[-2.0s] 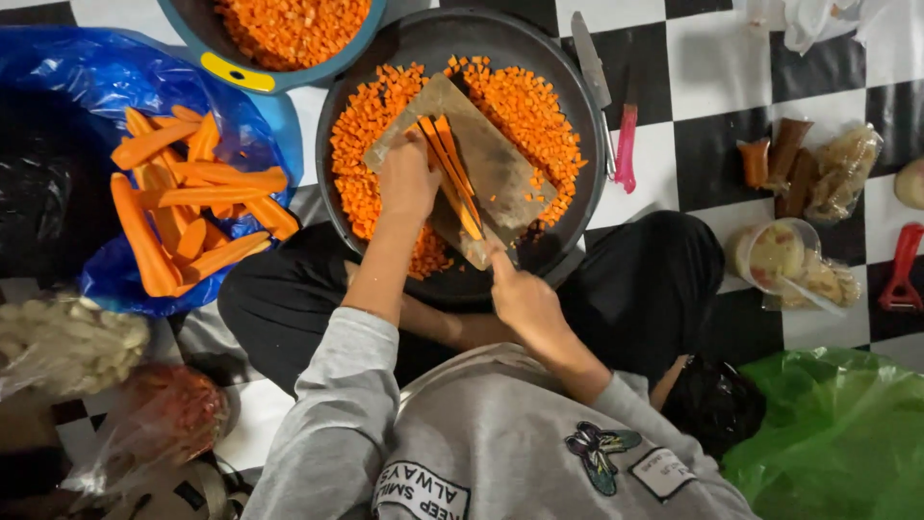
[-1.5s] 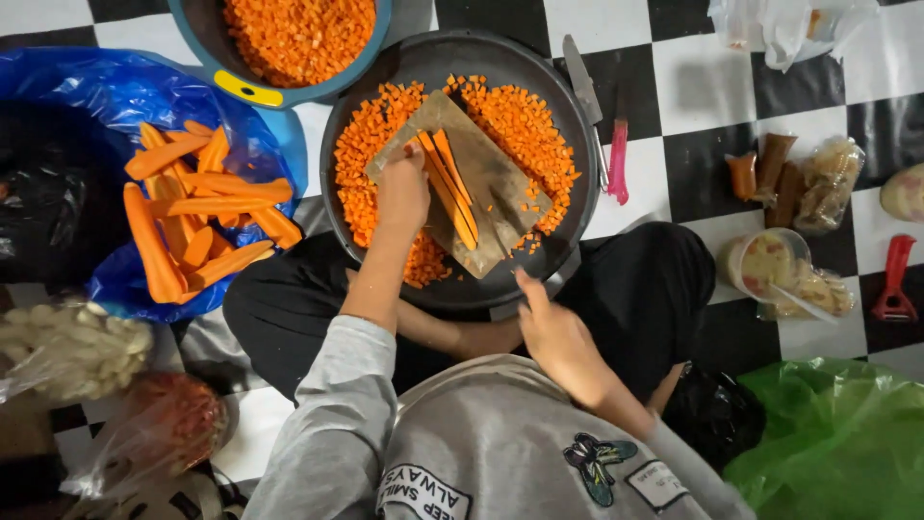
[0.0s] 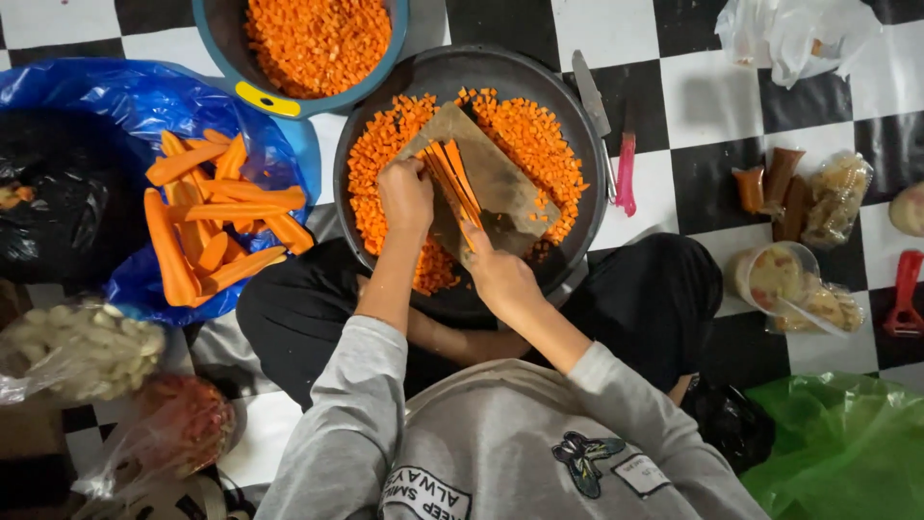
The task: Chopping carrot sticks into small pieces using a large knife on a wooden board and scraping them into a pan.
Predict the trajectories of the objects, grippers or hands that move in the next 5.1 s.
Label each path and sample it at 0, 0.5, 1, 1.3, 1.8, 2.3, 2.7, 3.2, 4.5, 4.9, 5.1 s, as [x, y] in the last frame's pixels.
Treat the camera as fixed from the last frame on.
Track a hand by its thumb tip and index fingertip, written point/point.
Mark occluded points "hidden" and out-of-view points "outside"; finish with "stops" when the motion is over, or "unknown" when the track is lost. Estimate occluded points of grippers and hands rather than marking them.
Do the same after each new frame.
large knife: [452, 198] [462, 234] [429, 217] [461, 207] [490, 222] [463, 199] [446, 181] [491, 261] [494, 267] [448, 187] [441, 181]
carrot cut into thin sticks: [456, 182] [455, 191] [475, 181] stops
long carrot slab: [254, 194] [254, 194] [254, 194] [253, 197] [405, 181] [444, 194] [442, 197] [446, 195] [446, 186] [444, 177] [445, 174]
left hand: [424, 173]/[424, 169] [416, 166]/[418, 170] [267, 192]/[275, 186] [256, 201]/[269, 180] [393, 181]/[383, 164] [431, 187]/[423, 155] [439, 200]/[433, 168] [439, 190]/[421, 152] [435, 185]/[418, 155] [422, 180]/[418, 162] [422, 181]/[419, 165]
right hand: [477, 261]/[472, 226] [495, 293]/[491, 270] [453, 270]/[448, 243] [484, 263]/[478, 236] [512, 278]/[507, 252] [484, 260]/[481, 232] [467, 240]/[462, 209] [516, 321]/[510, 293] [527, 335]/[520, 297] [473, 252]/[466, 219] [469, 233]/[460, 207]

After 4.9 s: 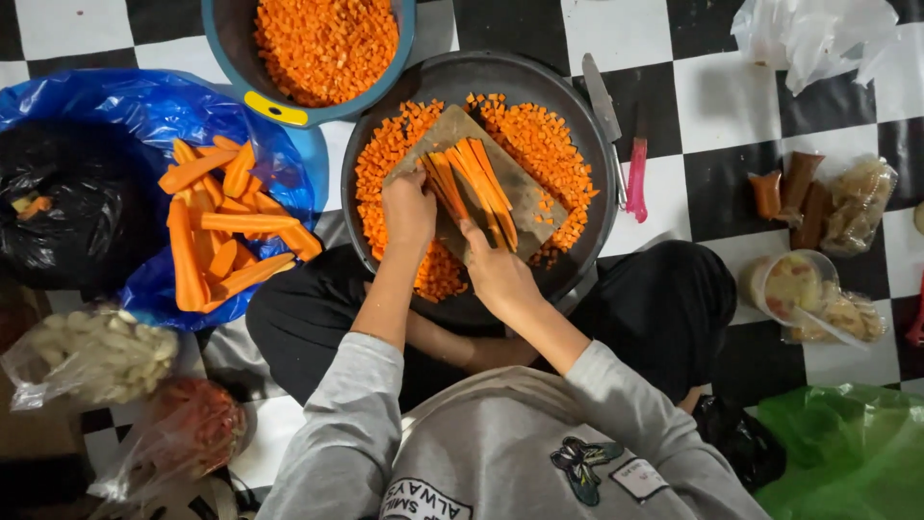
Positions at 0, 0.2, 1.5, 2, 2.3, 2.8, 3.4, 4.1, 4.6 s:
large knife: [450, 196] [443, 191] [439, 190] [505, 250] [525, 232] [532, 231] [524, 232] [528, 221] [509, 204]
carrot cut into thin sticks: [485, 188] [485, 188] [485, 188] [485, 188] [472, 180] [465, 186] [455, 165] stops
long carrot slab: [446, 186] [447, 184] [449, 184] [447, 200] [447, 199] [452, 168] hidden hidden hidden
left hand: [425, 189]/[421, 171] [425, 191]/[423, 175] [415, 182]/[411, 172] [445, 172]/[404, 152] [446, 171]/[391, 137] [482, 160]/[396, 140] [456, 187]/[462, 143] [474, 179]/[445, 147] [481, 190]/[453, 147]
right hand: [476, 261]/[469, 227] [472, 242]/[463, 216] [467, 246]/[460, 212] [517, 300]/[514, 274] [531, 287]/[532, 254] [536, 283]/[539, 252] [529, 282]/[533, 249] [529, 278]/[531, 245] [519, 262]/[518, 234]

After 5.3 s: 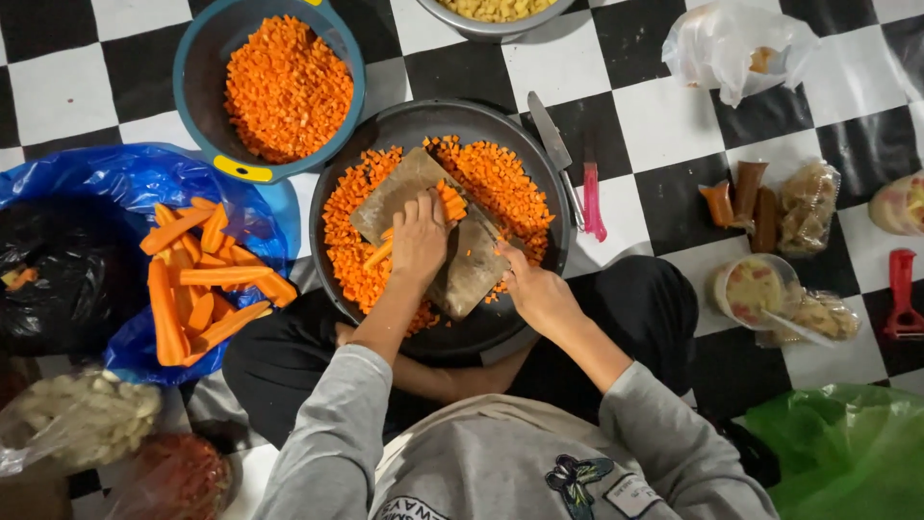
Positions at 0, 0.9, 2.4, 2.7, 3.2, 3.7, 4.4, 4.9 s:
large knife: [487, 224] [494, 229] [489, 243] [481, 234] [486, 246] [464, 229] [461, 233] [455, 226]
carrot cut into thin sticks: [437, 211] [439, 205] [429, 210] [426, 215] [392, 239] [387, 242] stops
left hand: [454, 223]/[431, 190] [443, 219]/[431, 189] [442, 216]/[431, 189] [450, 222]/[432, 194] [438, 219]/[427, 192] [437, 221]/[426, 193] [444, 218]/[420, 191] [432, 224]/[425, 198]
right hand: [509, 275]/[504, 252] [519, 285]/[513, 260] [514, 295]/[508, 273] [505, 286]/[502, 263] [509, 295]/[506, 276] [499, 283]/[491, 258] [489, 289]/[486, 258] [485, 278]/[474, 247]

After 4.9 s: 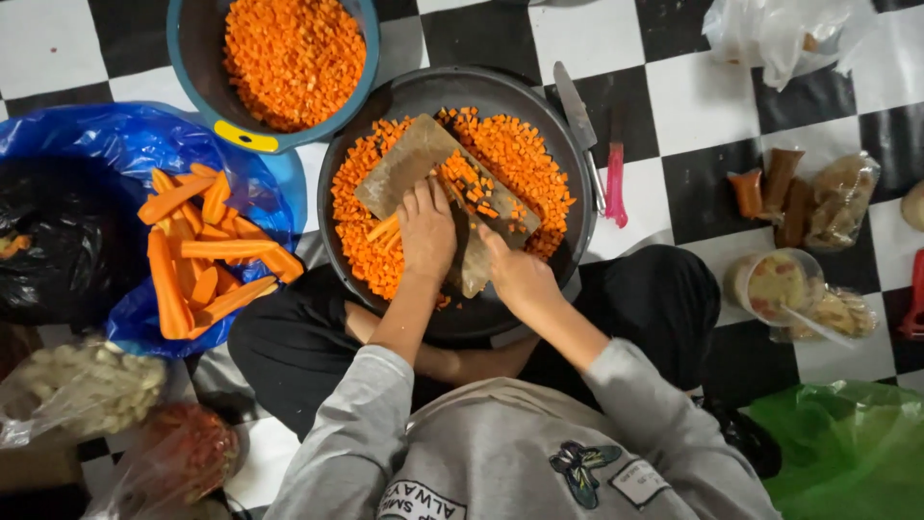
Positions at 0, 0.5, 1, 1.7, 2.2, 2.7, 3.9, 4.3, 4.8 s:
large knife: [465, 209] [485, 228] [460, 211] [476, 226] [479, 227] [465, 218] [460, 225] [476, 240] [452, 216]
left hand: [441, 206]/[435, 178] [445, 204]/[434, 174] [436, 202]/[427, 176] [449, 210]/[422, 176] [437, 210]/[428, 183] [431, 206]/[427, 182] [427, 207]/[421, 186] [417, 208]/[420, 184] [420, 208]/[416, 186]
right hand: [495, 265]/[484, 233] [513, 289]/[510, 267] [493, 266]/[484, 234] [505, 283]/[503, 258] [505, 280]/[499, 254] [496, 275]/[487, 243] [497, 277]/[499, 250] [506, 294]/[501, 266] [484, 266]/[475, 237]

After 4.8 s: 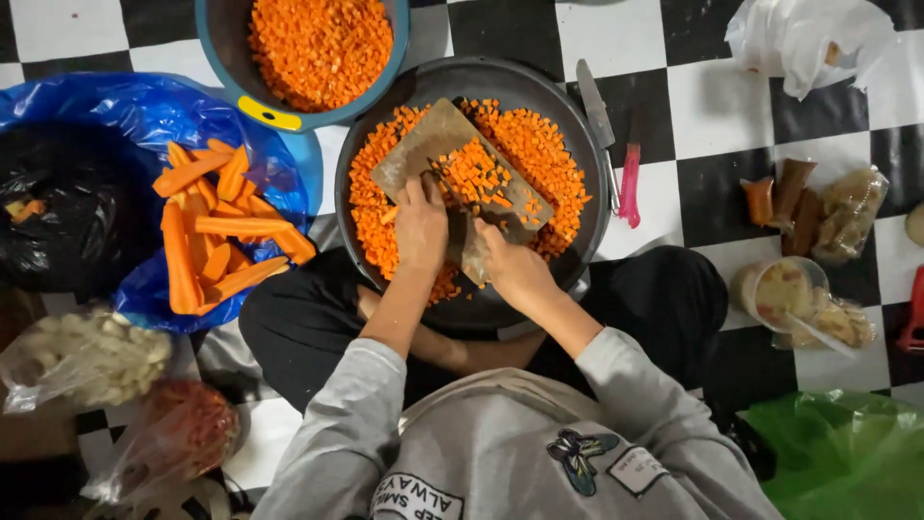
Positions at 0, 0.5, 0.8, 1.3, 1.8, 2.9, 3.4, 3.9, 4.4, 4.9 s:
large knife: [461, 207] [461, 213] [478, 232] [453, 212] [447, 210] [454, 222] [460, 233] [461, 234] [438, 215] [439, 218]
left hand: [428, 198]/[425, 175] [422, 199]/[420, 176] [420, 201]/[424, 173] [413, 198]/[416, 172] [418, 196]/[416, 181] [417, 199]/[413, 186] [415, 208]/[413, 190] [414, 206]/[410, 183] [408, 202]/[403, 183] [410, 208]/[405, 194]
right hand: [490, 258]/[482, 229] [495, 268]/[483, 236] [508, 288]/[504, 261] [485, 268]/[477, 238] [474, 263]/[472, 233] [489, 275]/[481, 247] [491, 284]/[490, 267] [494, 284]/[501, 258] [473, 266]/[463, 237] [477, 269]/[462, 235]

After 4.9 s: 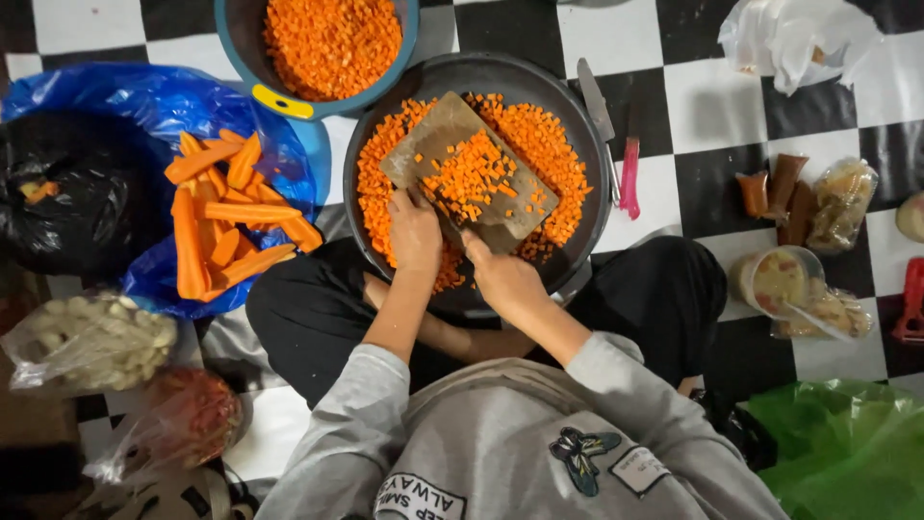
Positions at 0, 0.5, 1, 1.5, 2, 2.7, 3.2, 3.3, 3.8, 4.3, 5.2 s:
large knife: [445, 218] [479, 232] [466, 222] [469, 230] [473, 233] [473, 215] [471, 215] [473, 217] [469, 224] stops
left hand: [415, 208]/[411, 194] [436, 211]/[435, 192] [435, 201]/[434, 204] [433, 213]/[432, 201] [427, 220]/[430, 203] [441, 203]/[438, 194] [433, 207]/[435, 193] [434, 209]/[436, 196] [430, 203]/[435, 195] [427, 207]/[432, 201] [424, 207]/[427, 203]
right hand: [482, 268]/[468, 235] [508, 283]/[503, 263] [503, 271]/[490, 244] [509, 283]/[499, 255] [509, 286]/[497, 259] [515, 277]/[504, 252] [512, 270]/[500, 244] [519, 271]/[516, 244] [507, 275]/[494, 247] [504, 277]/[488, 250] [500, 271]/[485, 246]

